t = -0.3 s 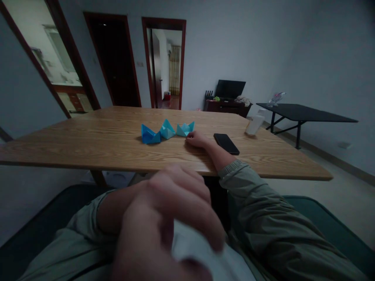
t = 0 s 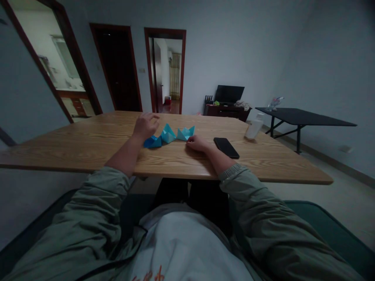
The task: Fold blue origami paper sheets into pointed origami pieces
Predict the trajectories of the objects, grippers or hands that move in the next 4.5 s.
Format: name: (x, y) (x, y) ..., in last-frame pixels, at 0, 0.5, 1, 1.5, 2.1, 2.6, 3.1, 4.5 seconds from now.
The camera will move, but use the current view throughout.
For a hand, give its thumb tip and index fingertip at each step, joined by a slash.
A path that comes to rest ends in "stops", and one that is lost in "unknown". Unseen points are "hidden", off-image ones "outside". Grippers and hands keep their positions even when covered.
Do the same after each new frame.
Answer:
darker blue origami paper: (153, 142) (155, 140) (162, 141) (167, 141) (177, 142) (177, 136) (179, 131) (180, 137)
left hand: (159, 123)/(160, 120) (153, 132)/(152, 133) (156, 134)/(156, 131) (160, 136)/(162, 134) (170, 133)/(172, 131) (176, 123)/(174, 120) (182, 132)/(181, 130) (180, 132)/(179, 129)
right hand: (188, 144)/(188, 145) (188, 143)/(188, 144) (189, 143)/(188, 143) (188, 142)/(187, 142) (187, 136)/(185, 137) (183, 137)/(182, 133) (181, 133)/(181, 131) (182, 135)/(184, 127)

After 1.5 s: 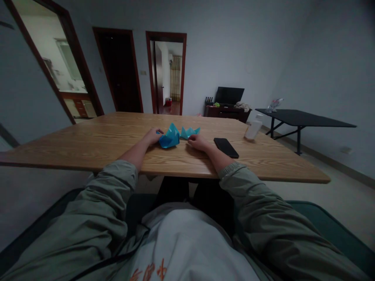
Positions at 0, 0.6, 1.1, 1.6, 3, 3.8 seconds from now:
darker blue origami paper: (169, 140) (178, 142) (179, 136) (181, 131) (181, 136) (181, 136)
left hand: (162, 136)/(163, 134) (171, 133)/(173, 131) (178, 124)/(176, 120) (183, 132)/(182, 130) (182, 132)/(180, 129) (183, 134)/(180, 127)
right hand: (189, 141)/(188, 142) (188, 136)/(186, 137) (185, 137)/(183, 133) (182, 133)/(183, 131) stops

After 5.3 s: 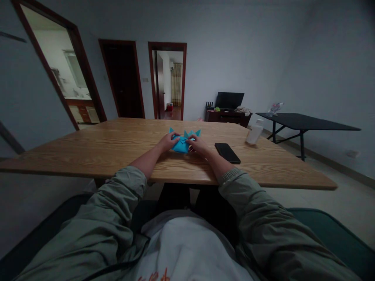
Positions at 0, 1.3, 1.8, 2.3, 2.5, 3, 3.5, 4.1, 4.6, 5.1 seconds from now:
darker blue origami paper: (181, 145) (182, 141) (187, 135) (185, 137) (185, 135) (192, 134) (190, 142) (187, 140) (186, 138) (178, 136)
left hand: (180, 139)/(180, 137) (184, 138)/(180, 132) (186, 144)/(183, 134) (182, 142)/(181, 136) (181, 135)/(180, 131) (181, 133)/(177, 127) (186, 144)/(185, 134) (186, 140)/(184, 139) (183, 138)/(182, 135) (174, 134)/(175, 129)
right hand: (186, 140)/(188, 140) (186, 139)/(187, 136) (192, 134)/(194, 133) (189, 138)/(190, 127) (196, 131)/(193, 132) (198, 131)/(194, 133) (186, 137)/(187, 138) (186, 144)/(186, 145) (189, 144)/(187, 143) (182, 141)/(183, 132)

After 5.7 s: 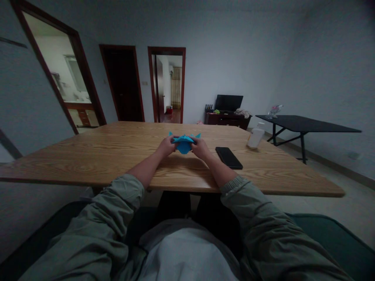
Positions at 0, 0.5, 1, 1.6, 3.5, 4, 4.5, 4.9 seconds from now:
darker blue origami paper: (184, 144) (186, 141) (187, 142) (187, 140) (181, 136) (178, 140) (187, 136) (187, 136)
left hand: (181, 143)/(180, 138) (187, 140)/(187, 144) (187, 142)/(183, 133) (184, 138)/(181, 137) (181, 137)/(181, 141) (179, 137)/(180, 138) (189, 147)/(188, 133) (185, 145)/(188, 135)
right hand: (190, 143)/(186, 137) (186, 141)/(184, 143) (184, 143)/(182, 146) (185, 141)/(187, 139) (186, 142)/(187, 140) (183, 152)/(181, 134) (190, 139)/(185, 138) (186, 142)/(185, 145)

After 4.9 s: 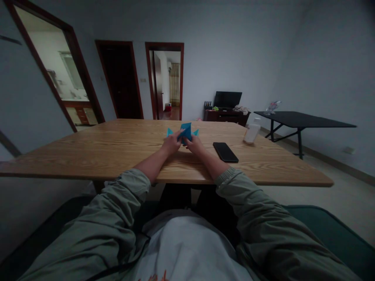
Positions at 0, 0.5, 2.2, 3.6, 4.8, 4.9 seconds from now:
darker blue origami paper: (185, 132) (183, 136) (183, 131) (184, 128) (176, 136) (176, 137)
left hand: (183, 140)/(186, 130) (175, 133)/(179, 128) (184, 137)/(178, 134) (163, 128)/(165, 125) (157, 125)/(155, 127) (157, 126)/(156, 127)

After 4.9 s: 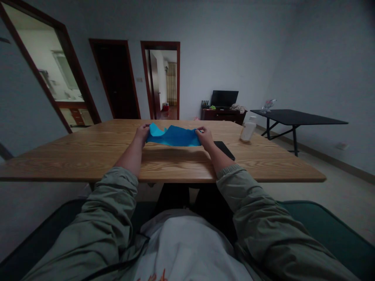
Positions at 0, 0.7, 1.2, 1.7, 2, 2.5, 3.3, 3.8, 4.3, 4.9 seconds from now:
darker blue origami paper: (173, 137) (178, 146) (177, 145) (180, 143) (181, 144) (182, 145) (180, 145) (178, 155) stops
left hand: (154, 125)/(153, 126) (172, 146)/(173, 138) (169, 140)/(170, 138) unknown
right hand: (196, 131)/(196, 131) (194, 133)/(196, 135) (196, 142)/(199, 142) (198, 134)/(196, 133) (200, 136)/(198, 137) (199, 134)/(200, 134) (202, 130)/(203, 130) (197, 142)/(198, 142) stops

